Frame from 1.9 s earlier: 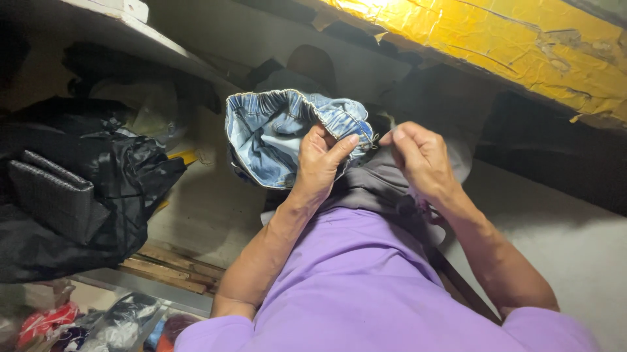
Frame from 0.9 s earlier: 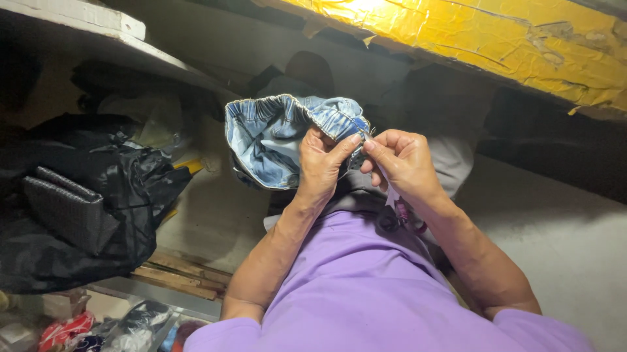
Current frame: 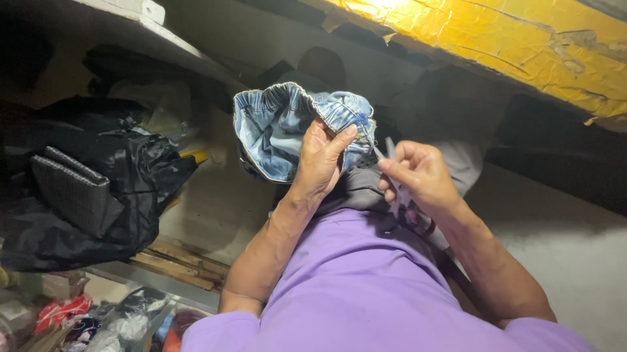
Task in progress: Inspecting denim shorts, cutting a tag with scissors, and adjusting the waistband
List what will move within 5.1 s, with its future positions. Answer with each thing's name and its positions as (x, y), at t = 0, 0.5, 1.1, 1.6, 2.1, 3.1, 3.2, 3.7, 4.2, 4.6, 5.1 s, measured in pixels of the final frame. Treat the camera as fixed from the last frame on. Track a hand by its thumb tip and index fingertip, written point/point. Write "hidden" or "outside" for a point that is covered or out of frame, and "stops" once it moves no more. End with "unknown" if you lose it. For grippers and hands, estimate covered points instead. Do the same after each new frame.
scissors with pink and black handles: (398, 190) (392, 188) (388, 201) (394, 200) (400, 201) (392, 208) (393, 207) (396, 206) (402, 195) (407, 188) (418, 158)
left hand: (357, 126)/(346, 105) (359, 127)/(348, 106) (361, 133)/(353, 109) (360, 138)/(352, 112) (360, 139)/(353, 113) (356, 144)/(351, 118) (356, 144)/(351, 119) (357, 146)/(353, 121) (356, 146)/(353, 121) (353, 144)/(345, 116) (353, 140)/(342, 139)
right hand: (380, 163)/(387, 172) (369, 153)/(374, 172) (371, 154)/(371, 174) (379, 163)/(376, 176) (371, 163)/(379, 177) (365, 170)/(375, 175) (363, 169)/(373, 174) (361, 163)/(369, 172) (367, 141)/(372, 143) (407, 134)/(407, 150) (369, 158)/(360, 155)

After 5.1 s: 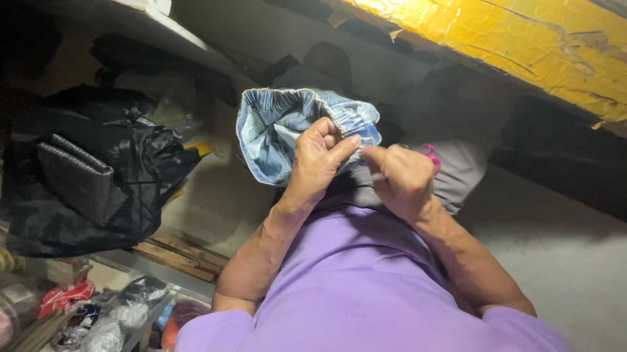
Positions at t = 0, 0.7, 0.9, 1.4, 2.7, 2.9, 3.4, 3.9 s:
scissors with pink and black handles: (423, 158) (410, 151) (435, 136) hidden (398, 167) (396, 168) (398, 174) (494, 150)
left hand: (358, 139)/(347, 137) (364, 144)/(354, 132) (355, 143)/(353, 141) (355, 141)/(362, 138) (353, 132)/(359, 122) (352, 134)/(357, 123) (353, 136)/(359, 125) (348, 139)/(352, 129)
right hand: (373, 157)/(364, 154) (404, 104)/(404, 117) (413, 111)/(415, 132) (367, 130)/(363, 133) (370, 146)/(372, 153) (367, 146)/(370, 153) (364, 148)/(371, 154) (425, 108)/(425, 120)

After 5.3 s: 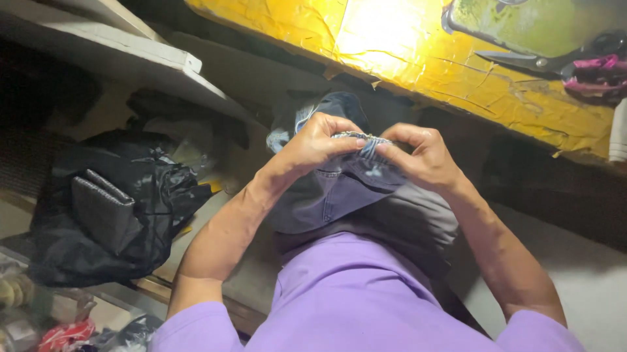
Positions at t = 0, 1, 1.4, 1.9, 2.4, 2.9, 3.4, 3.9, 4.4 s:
blue denim shorts: (328, 171) (333, 174) (332, 175) (331, 176) (331, 177) (331, 176) (326, 139) stops
left hand: (368, 147)/(369, 142) (364, 150)/(364, 141) (366, 151)/(369, 146) (366, 155)/(370, 151) (371, 157)/(374, 154) (372, 154)/(375, 150) (361, 166)/(360, 164) (368, 180)/(365, 174) (368, 176)/(366, 171)
right hand: (377, 146)/(378, 147) (379, 153)/(382, 152) (371, 143)/(368, 143) (378, 141)/(375, 144) (383, 143)/(383, 149) (377, 155)/(380, 146) (392, 160)/(388, 154) (379, 164)/(379, 155) (378, 164)/(374, 160)

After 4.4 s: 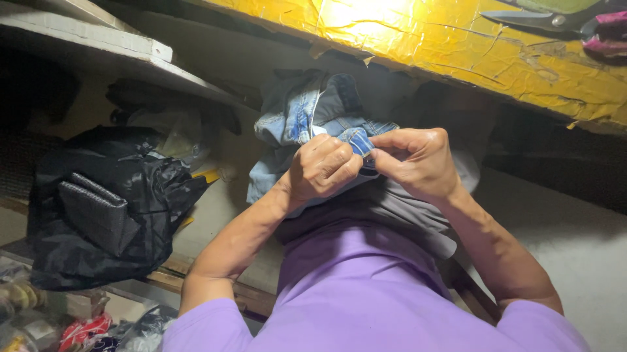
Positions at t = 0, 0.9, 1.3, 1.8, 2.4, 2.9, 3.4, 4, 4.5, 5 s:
blue denim shorts: (315, 132) (317, 129) (316, 129) (312, 132) (314, 132) (315, 131) (315, 131) (312, 131) (304, 132) (288, 147)
left hand: (361, 168)/(359, 161) (363, 161)/(360, 155) (364, 159)/(360, 154) (363, 147)/(363, 143) (363, 143)/(363, 141) (363, 152)/(362, 147) (360, 147)/(360, 145) (356, 149)/(355, 144) (363, 157)/(341, 133) (319, 202)/(327, 206)
right hand: (372, 152)/(367, 147) (371, 148)/(368, 146) (377, 141)/(373, 140) (388, 130)/(395, 137) (373, 139)/(381, 145) (390, 134)/(390, 133) (389, 144)/(390, 148) (373, 151)/(379, 152) (374, 134)/(366, 134) (348, 196)/(325, 173)

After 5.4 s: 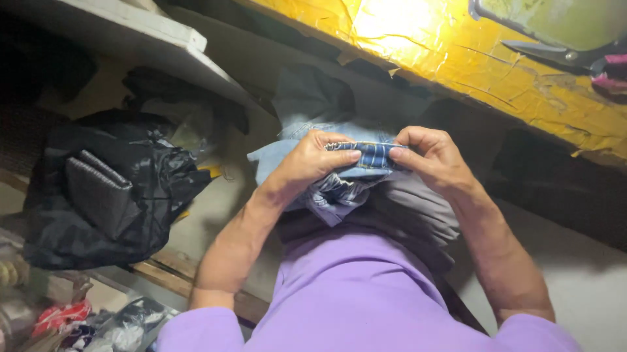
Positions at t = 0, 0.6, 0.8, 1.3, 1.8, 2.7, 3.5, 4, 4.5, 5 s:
scissors with pink and black handles: (572, 57) (572, 57) (572, 57) (572, 57) (572, 57) (619, 46) (444, 147) (484, 147) (430, 180) (430, 183)
left hand: (362, 160)/(365, 151) (379, 149)/(383, 144) (380, 152)/(386, 148) (382, 148)/(386, 144) (380, 149)/(385, 146) (376, 143)/(379, 140) (387, 160)/(390, 151) (382, 157)/(387, 150) (388, 152)/(393, 141) (388, 157)/(393, 146)
right hand: (387, 154)/(392, 159) (383, 144)/(384, 140) (389, 137)/(392, 147) (393, 137)/(396, 147) (384, 140)/(391, 140) (570, 19)/(563, 29) (406, 155)/(403, 151) (439, 134)/(442, 134) (407, 162)/(409, 171) (395, 158)/(400, 167)

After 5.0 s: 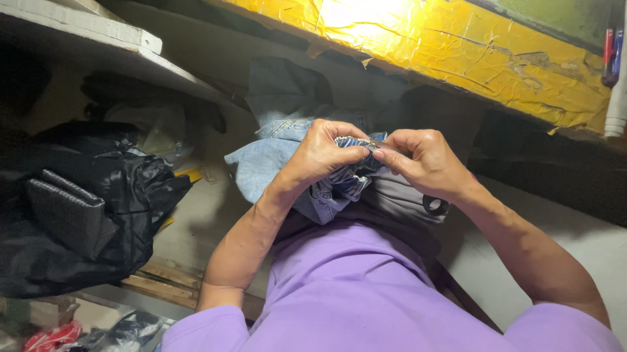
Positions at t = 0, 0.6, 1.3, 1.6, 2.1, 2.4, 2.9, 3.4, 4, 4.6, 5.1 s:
blue denim shorts: (310, 162) (310, 161) (311, 161) (311, 166) (307, 167) (304, 167) (302, 167) (301, 165) (306, 165) (304, 167) (294, 171)
scissors with pink and black handles: (413, 179) (431, 169) (433, 169) (534, 119) (537, 49) (537, 49) (568, 43) (493, 108) (403, 185) (400, 188) (509, 25)
left hand: (369, 153)/(373, 142) (369, 154)/(373, 143) (371, 154)/(375, 145) (355, 137)/(355, 141) (347, 131)/(346, 138) (341, 127)/(340, 133) (341, 148)/(335, 129) (340, 142)/(337, 124) (347, 142)/(342, 121) (346, 145)/(342, 124) (308, 154)/(307, 132)
right hand: (377, 153)/(382, 162) (379, 150)/(381, 159) (381, 149)/(386, 161) (448, 84)/(455, 94) (371, 141)/(364, 140) (391, 140)/(389, 147) (480, 27)/(496, 7) (549, 1)/(543, 14) (372, 157)/(377, 155) (365, 146)/(366, 157) (502, 32)/(504, 20)

